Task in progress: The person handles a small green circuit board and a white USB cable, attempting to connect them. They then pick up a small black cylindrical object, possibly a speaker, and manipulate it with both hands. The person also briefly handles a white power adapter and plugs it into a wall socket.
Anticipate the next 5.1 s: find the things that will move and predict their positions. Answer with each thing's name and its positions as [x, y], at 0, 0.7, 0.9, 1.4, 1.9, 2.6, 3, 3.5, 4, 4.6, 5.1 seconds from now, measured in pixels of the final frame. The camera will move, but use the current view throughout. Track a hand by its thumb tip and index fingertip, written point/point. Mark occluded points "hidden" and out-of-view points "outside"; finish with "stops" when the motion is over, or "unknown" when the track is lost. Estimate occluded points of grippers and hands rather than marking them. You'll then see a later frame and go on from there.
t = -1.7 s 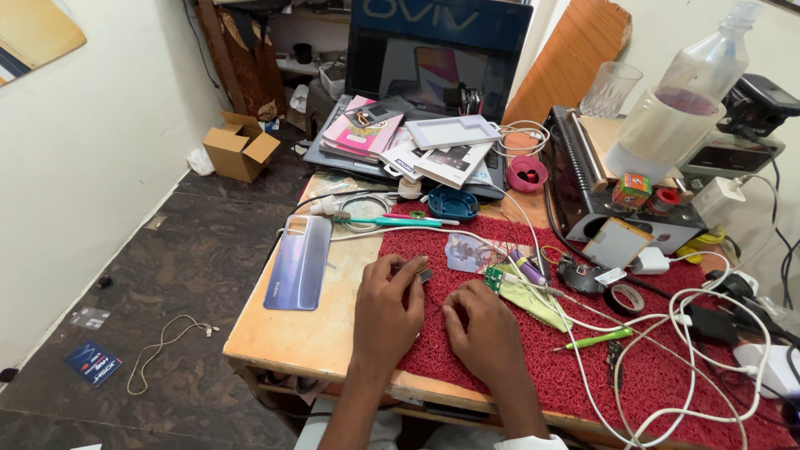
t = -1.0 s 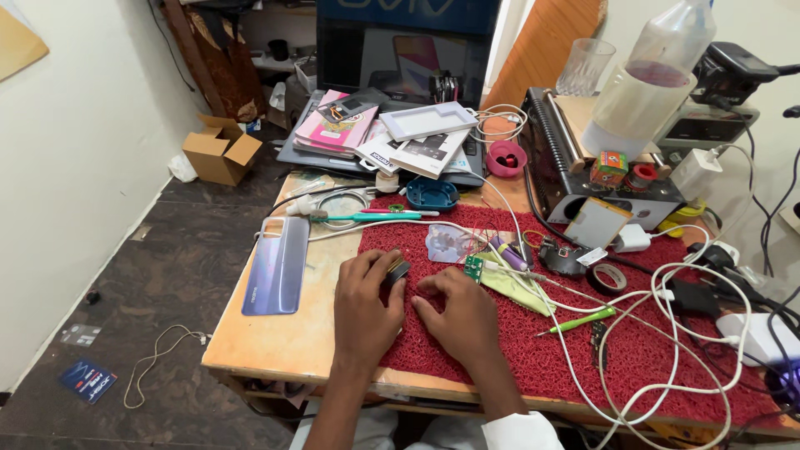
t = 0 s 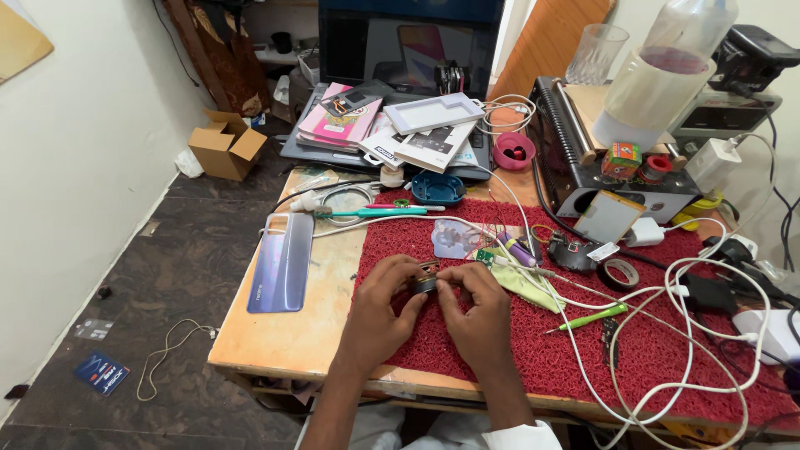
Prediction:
right hand: [440, 285]/[442, 275] [439, 284]/[441, 272] [444, 281]/[445, 270] [453, 278]/[450, 270] [458, 275]/[453, 271] [454, 271]/[450, 269] [454, 273]/[448, 268] [450, 276]/[442, 272] [442, 287]/[441, 271] stops

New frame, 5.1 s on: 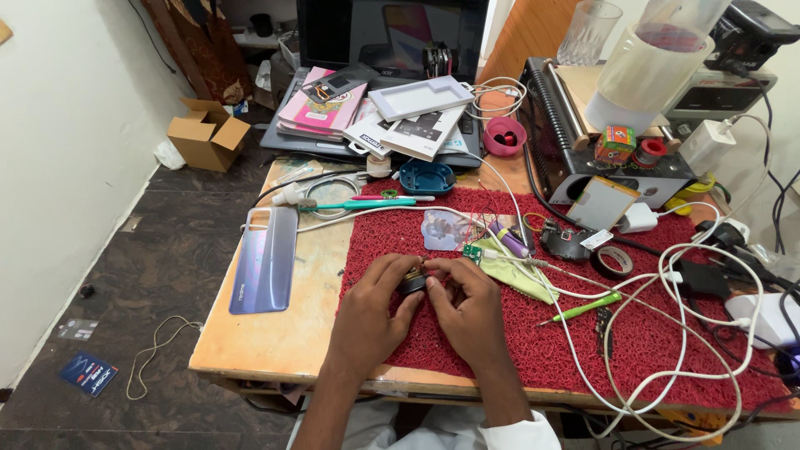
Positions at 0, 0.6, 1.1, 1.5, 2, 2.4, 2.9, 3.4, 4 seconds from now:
left hand: [418, 296]/[415, 258] [418, 297]/[412, 265] [415, 283]/[407, 268] [405, 282]/[400, 272] [404, 287]/[402, 269] [407, 287]/[403, 269] [404, 278]/[393, 265] [404, 281]/[403, 251] [403, 284]/[406, 257]

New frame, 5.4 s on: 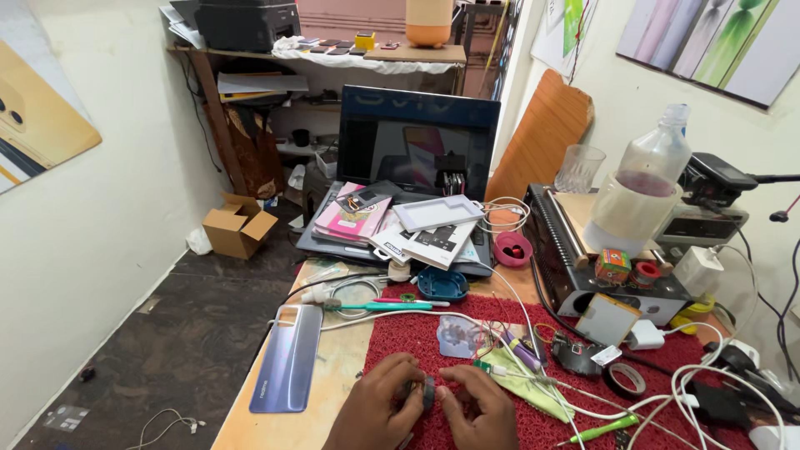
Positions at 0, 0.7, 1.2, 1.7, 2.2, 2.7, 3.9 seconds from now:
purple cylindrical battery: [525, 354] [525, 354] [525, 354] [519, 341] stops
right hand: [441, 391]/[444, 371] [446, 385]/[449, 368] [448, 389]/[449, 377] [516, 342]/[519, 329] [508, 343]/[514, 326] [466, 387]/[493, 364] [656, 427]/[669, 411]

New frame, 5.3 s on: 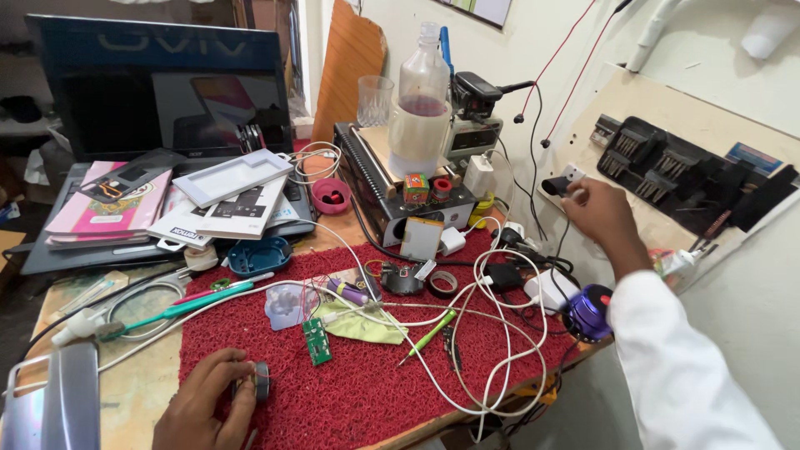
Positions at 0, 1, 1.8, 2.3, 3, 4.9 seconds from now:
small black cylindrical speaker driver: [258, 381] [271, 384] [278, 395] [285, 391] [279, 390] hidden
black power adapter with thin cord: [556, 186] [558, 188] [555, 181] [553, 183] [439, 310] hidden
left hand: [251, 385]/[249, 372] [263, 393]/[261, 379] [267, 397]/[267, 386] [275, 395]/[274, 383] [273, 389]/[272, 375] unknown
right hand: [563, 209]/[568, 193] [552, 196]/[565, 186] [555, 188]/[562, 178] [548, 188]/[555, 186] [452, 325]/[447, 287] outside

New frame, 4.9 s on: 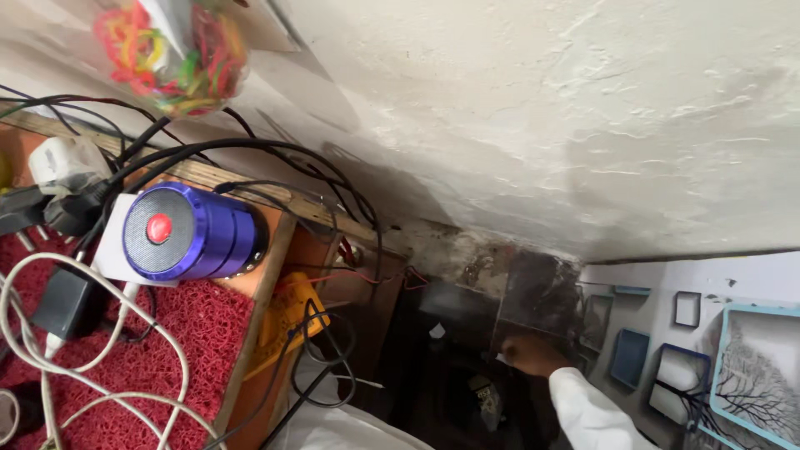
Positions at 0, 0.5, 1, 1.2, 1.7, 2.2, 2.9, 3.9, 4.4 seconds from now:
large white power adapter: [120, 240] [120, 240] [120, 240] [120, 240] [181, 251] [198, 225] [182, 213] [180, 195] [207, 183]
right hand: [500, 356]/[500, 352] [498, 386]/[495, 388] [468, 358]/[462, 356] [471, 320]/[463, 312] [213, 255]/[194, 218] [185, 219]/[175, 186] [68, 181]/[67, 170] [221, 196]/[188, 137] [244, 184]/[224, 136]

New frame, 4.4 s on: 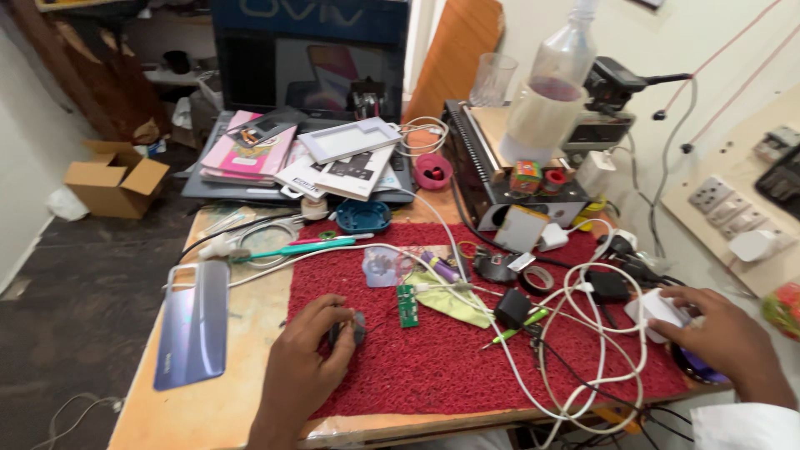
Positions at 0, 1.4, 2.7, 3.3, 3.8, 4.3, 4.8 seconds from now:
white USB cable: [581, 325] [581, 325] [581, 325] [581, 325] [581, 325] [587, 333] [613, 326]

